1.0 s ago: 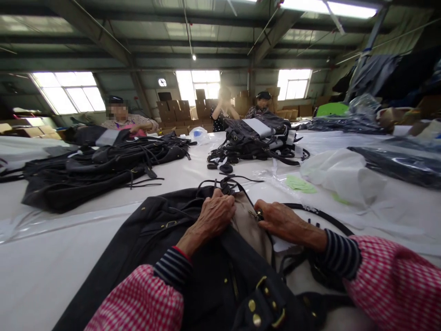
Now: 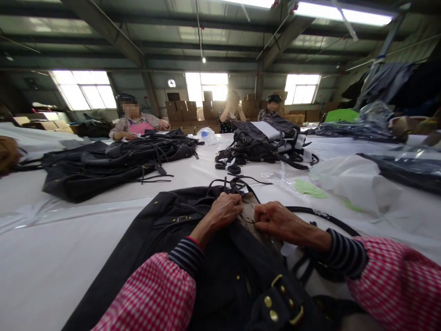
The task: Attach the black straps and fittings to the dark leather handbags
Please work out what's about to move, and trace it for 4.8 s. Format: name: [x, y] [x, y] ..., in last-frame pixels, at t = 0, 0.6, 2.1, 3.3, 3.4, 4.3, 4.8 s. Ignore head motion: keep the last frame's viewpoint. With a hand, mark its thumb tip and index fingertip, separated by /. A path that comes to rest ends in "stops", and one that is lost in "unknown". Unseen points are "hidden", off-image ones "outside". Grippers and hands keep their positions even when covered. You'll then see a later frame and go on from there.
black handbag with brass buckles: [203, 267] [206, 265] [208, 239] [206, 250] [202, 255] [202, 251] [199, 210]
coiled black strap with metal clasp: [317, 263] [317, 263] [293, 258] [292, 258] [294, 260] [295, 261] [275, 216]
left hand: [239, 208]/[240, 212] [240, 208]/[241, 212] [238, 214]/[242, 216] [237, 215]/[240, 216] [237, 215]/[240, 213] [235, 212]/[240, 214] [228, 210]/[236, 213]
right hand: [262, 227]/[261, 228] [263, 227]/[262, 228] [254, 218]/[246, 212] [252, 222]/[242, 218] [252, 221]/[244, 218] [248, 219]/[244, 217] [244, 218]/[242, 217]

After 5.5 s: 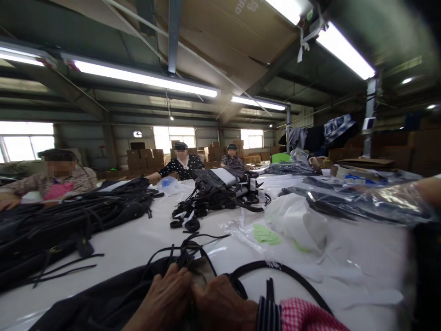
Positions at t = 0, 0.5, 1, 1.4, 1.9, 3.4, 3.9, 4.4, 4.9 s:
black handbag with brass buckles: [131, 302] [135, 300] [112, 326] [122, 308] [116, 315] outside outside [126, 318] outside
coiled black strap with metal clasp: [238, 288] [238, 288] hidden hidden hidden [226, 313] [228, 315] [231, 309] outside
left hand: [183, 296]/[190, 292] [176, 303]/[193, 292] [190, 282]/[194, 275] [201, 277]/[196, 277] [195, 298]/[199, 298] [201, 280]/[197, 289] [201, 283]/[198, 291] [201, 281]/[197, 290] [202, 277]/[199, 286]
right hand: [196, 314]/[193, 298] [200, 314]/[194, 295] [201, 307]/[195, 298] [196, 294]/[197, 294] [204, 293]/[203, 291] [199, 277]/[206, 278] [197, 283]/[202, 287] [200, 280]/[202, 283] [201, 274]/[205, 280]

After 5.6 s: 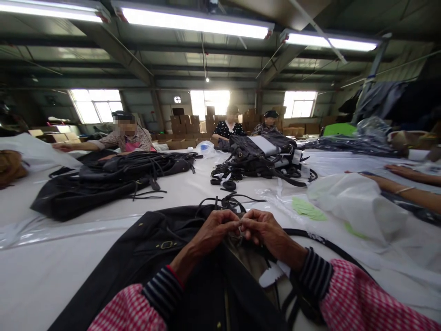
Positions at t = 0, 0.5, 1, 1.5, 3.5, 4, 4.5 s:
black handbag with brass buckles: [189, 276] [189, 279] [182, 254] [187, 303] hidden [200, 254] [199, 266]
coiled black strap with metal clasp: [281, 280] [281, 278] [273, 276] [311, 287] hidden hidden hidden
left hand: [243, 222]/[242, 228] [240, 224]/[240, 229] [237, 224]/[238, 228] [246, 259]/[259, 248] unknown
right hand: [241, 219]/[244, 225] [239, 221]/[243, 226] [237, 220]/[242, 223] [307, 255]/[304, 251] [257, 211]/[256, 208] [239, 262]/[238, 248] [244, 217]/[246, 209]

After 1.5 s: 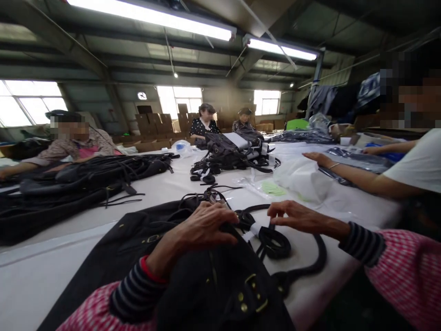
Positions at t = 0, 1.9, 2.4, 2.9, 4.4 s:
black handbag with brass buckles: [179, 276] hidden [187, 242] [187, 255] [184, 260]
right hand: [270, 220]/[269, 219] [233, 197]/[233, 196] [222, 240]/[220, 229] [224, 205]/[224, 199] [243, 218]/[241, 223]

